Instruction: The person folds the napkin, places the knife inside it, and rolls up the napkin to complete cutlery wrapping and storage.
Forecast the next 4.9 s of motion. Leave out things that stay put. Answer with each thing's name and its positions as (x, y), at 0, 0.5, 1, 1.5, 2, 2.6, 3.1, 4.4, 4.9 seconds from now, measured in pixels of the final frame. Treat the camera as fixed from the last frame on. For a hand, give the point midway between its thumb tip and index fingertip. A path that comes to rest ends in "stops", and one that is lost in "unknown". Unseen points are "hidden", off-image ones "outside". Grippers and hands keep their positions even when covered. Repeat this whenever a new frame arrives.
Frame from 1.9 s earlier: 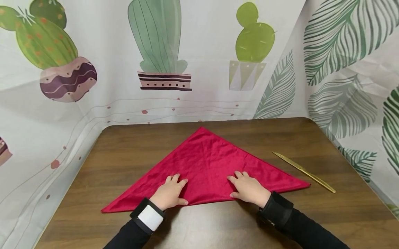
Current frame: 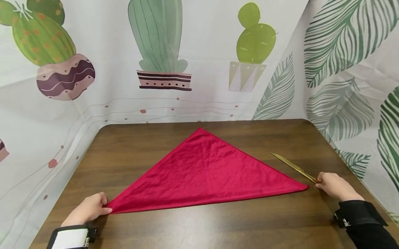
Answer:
red cloth napkin: (204, 173) (204, 173) (204, 173) (204, 173) (204, 173) (204, 173) (205, 171) (214, 169) (217, 169)
gold knife: (303, 173) (298, 171) (263, 165) (218, 184) (210, 193) stops
left hand: (107, 206) (107, 207) (107, 207) (106, 208) (106, 209) (106, 209) (107, 204) (188, 173) (184, 195)
right hand: (314, 185) (309, 183) (275, 174) (233, 186) (227, 192) (226, 194) (226, 183) (212, 170) (235, 188)

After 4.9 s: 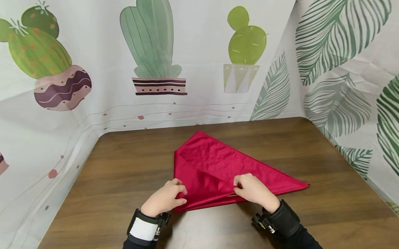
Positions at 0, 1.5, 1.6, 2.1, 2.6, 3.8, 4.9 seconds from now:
left hand: (182, 198) (174, 190) (176, 190) (192, 200) (185, 186) (180, 167) (200, 201)
right hand: (233, 189) (229, 184) (229, 184) (212, 200) (212, 200) (213, 200) (258, 174)

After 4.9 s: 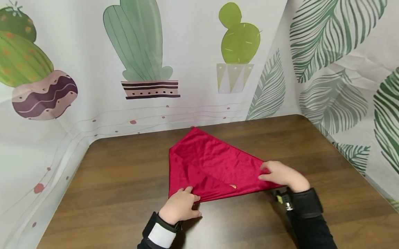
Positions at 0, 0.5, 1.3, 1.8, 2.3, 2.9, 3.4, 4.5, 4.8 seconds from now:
red cloth napkin: (211, 169) (211, 169) (210, 168) (201, 167) (199, 167) stops
left hand: (198, 207) (198, 207) (196, 206) (201, 181) (208, 190) (174, 197) (167, 203) (184, 198) (186, 197)
right hand: (257, 177) (294, 175) (284, 158) (233, 166) (211, 189) (228, 189) (229, 191) (219, 196) (216, 195)

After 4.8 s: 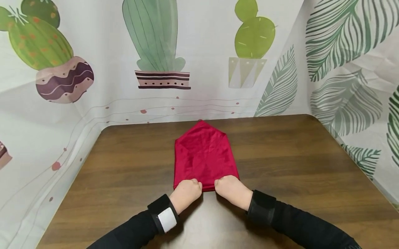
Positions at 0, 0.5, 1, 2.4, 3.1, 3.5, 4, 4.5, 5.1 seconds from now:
red cloth napkin: (204, 159) (204, 158) (204, 156) (204, 153) (205, 153) (204, 152) stops
left hand: (192, 187) (190, 184) (186, 181) (186, 179) (183, 173) (184, 171) (186, 174) (185, 170) (187, 165)
right hand: (220, 186) (219, 182) (223, 180) (226, 174) (224, 171) (224, 168) (222, 171) (219, 169) (217, 164)

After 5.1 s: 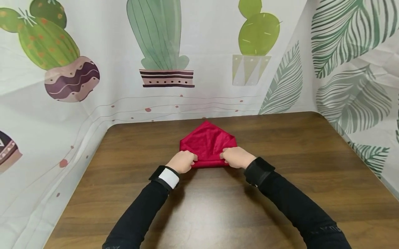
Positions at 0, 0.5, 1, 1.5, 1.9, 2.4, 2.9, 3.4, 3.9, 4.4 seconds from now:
left hand: (191, 163) (193, 162) (198, 165) (198, 161) (200, 159) (202, 158) (202, 161) (200, 160) (201, 158) (203, 162)
right hand: (221, 162) (222, 159) (218, 160) (216, 160) (215, 159) (211, 158) (212, 161) (210, 158) unknown

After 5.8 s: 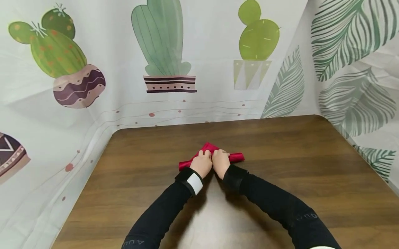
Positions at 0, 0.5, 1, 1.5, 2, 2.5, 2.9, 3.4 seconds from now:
red cloth napkin: (211, 158) (211, 160) (211, 161) (211, 160) (211, 160) (211, 159) (211, 157) (211, 147)
left hand: (205, 159) (204, 163) (204, 161) (206, 156) (204, 161) (207, 156) (205, 152) (206, 145)

